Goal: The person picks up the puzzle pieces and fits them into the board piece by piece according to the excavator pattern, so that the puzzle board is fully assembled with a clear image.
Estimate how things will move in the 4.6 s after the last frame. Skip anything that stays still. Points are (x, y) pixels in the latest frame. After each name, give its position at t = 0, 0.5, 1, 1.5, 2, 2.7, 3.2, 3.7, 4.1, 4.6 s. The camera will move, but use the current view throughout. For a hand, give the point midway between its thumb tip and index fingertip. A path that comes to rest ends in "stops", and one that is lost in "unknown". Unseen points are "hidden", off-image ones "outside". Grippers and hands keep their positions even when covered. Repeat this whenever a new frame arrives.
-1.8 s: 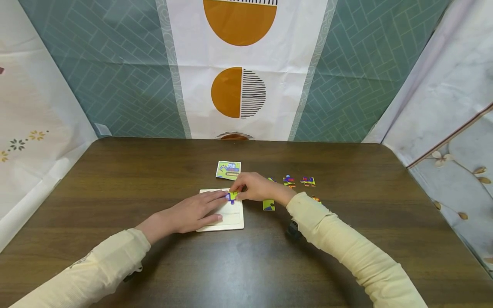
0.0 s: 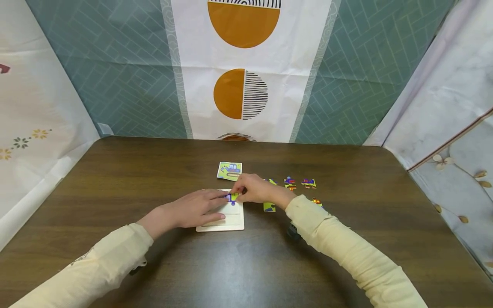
green puzzle piece with orange patch: (272, 181) (272, 181) (272, 181) (272, 181) (272, 181) (269, 184) (268, 184) (265, 182) (261, 186) (253, 191)
left hand: (223, 208) (204, 211) stops
right hand: (232, 198) (231, 198) (231, 198) (236, 186) (254, 176) (268, 183) (267, 185) (264, 184) (259, 188) (251, 193)

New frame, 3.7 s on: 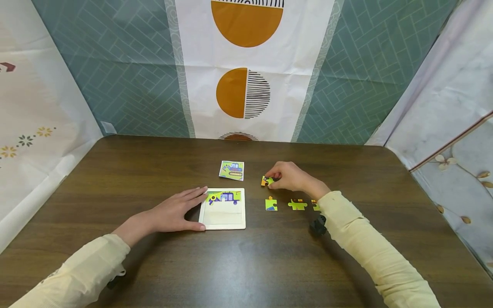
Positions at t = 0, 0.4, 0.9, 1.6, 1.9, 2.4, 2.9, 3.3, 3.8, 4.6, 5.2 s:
green puzzle piece with orange patch: (267, 181) (263, 185) (255, 190) (240, 196) (233, 199) (224, 206) (218, 208) (210, 208) stops
right hand: (266, 183) (261, 187) (253, 192) (238, 198) (232, 201) (222, 208) (216, 210) (208, 211) stops

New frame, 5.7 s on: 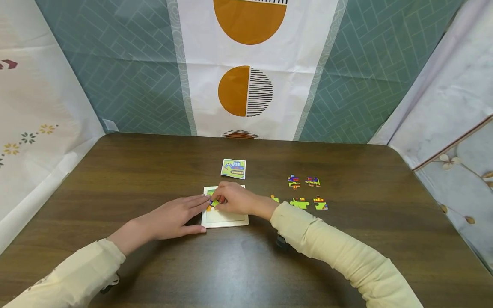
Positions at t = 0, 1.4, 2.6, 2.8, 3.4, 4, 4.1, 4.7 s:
right hand: (211, 205) (212, 204) (227, 193) (233, 190) (259, 178) (280, 175) (284, 175) (293, 180)

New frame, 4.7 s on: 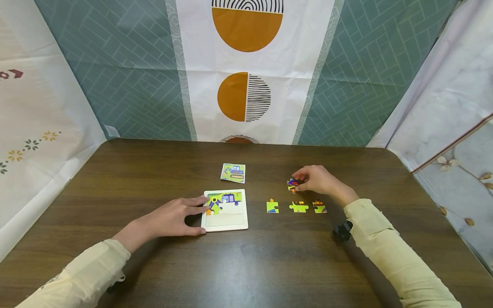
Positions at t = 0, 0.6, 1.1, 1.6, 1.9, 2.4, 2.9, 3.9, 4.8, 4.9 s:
purple, red and green center puzzle piece: (293, 184) (293, 184) (293, 184) (291, 183) (289, 182) (284, 183) (275, 185) (252, 196) (232, 203) (231, 204)
right hand: (292, 184) (291, 186) (290, 187) (288, 186) (286, 185) (280, 184) (271, 187) (247, 198) (227, 207) (225, 207)

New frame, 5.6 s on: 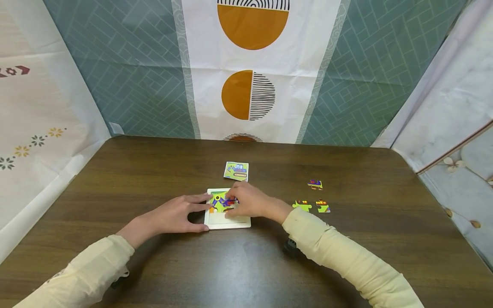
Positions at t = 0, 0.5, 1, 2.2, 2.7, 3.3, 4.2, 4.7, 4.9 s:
left hand: (208, 218) (209, 215) (222, 219) stops
right hand: (223, 208) (223, 209) (224, 209) (226, 206) (232, 198) (246, 186) (280, 177) (300, 178) (305, 178)

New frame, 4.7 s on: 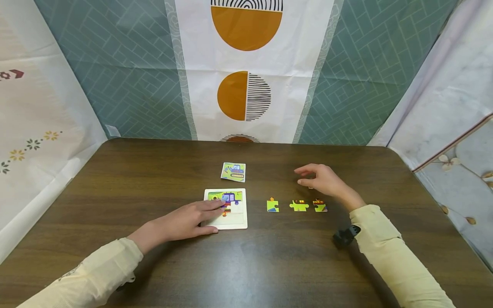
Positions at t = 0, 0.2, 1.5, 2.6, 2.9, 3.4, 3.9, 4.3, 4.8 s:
purple puzzle piece with excavator tracks: (312, 184) (312, 184) (312, 183) (313, 183) (313, 183) (309, 182) (297, 183) (288, 186) (274, 192)
right hand: (296, 177) (302, 177) (312, 184) (312, 186) (312, 186) (308, 185) (296, 185) (287, 187) (273, 194)

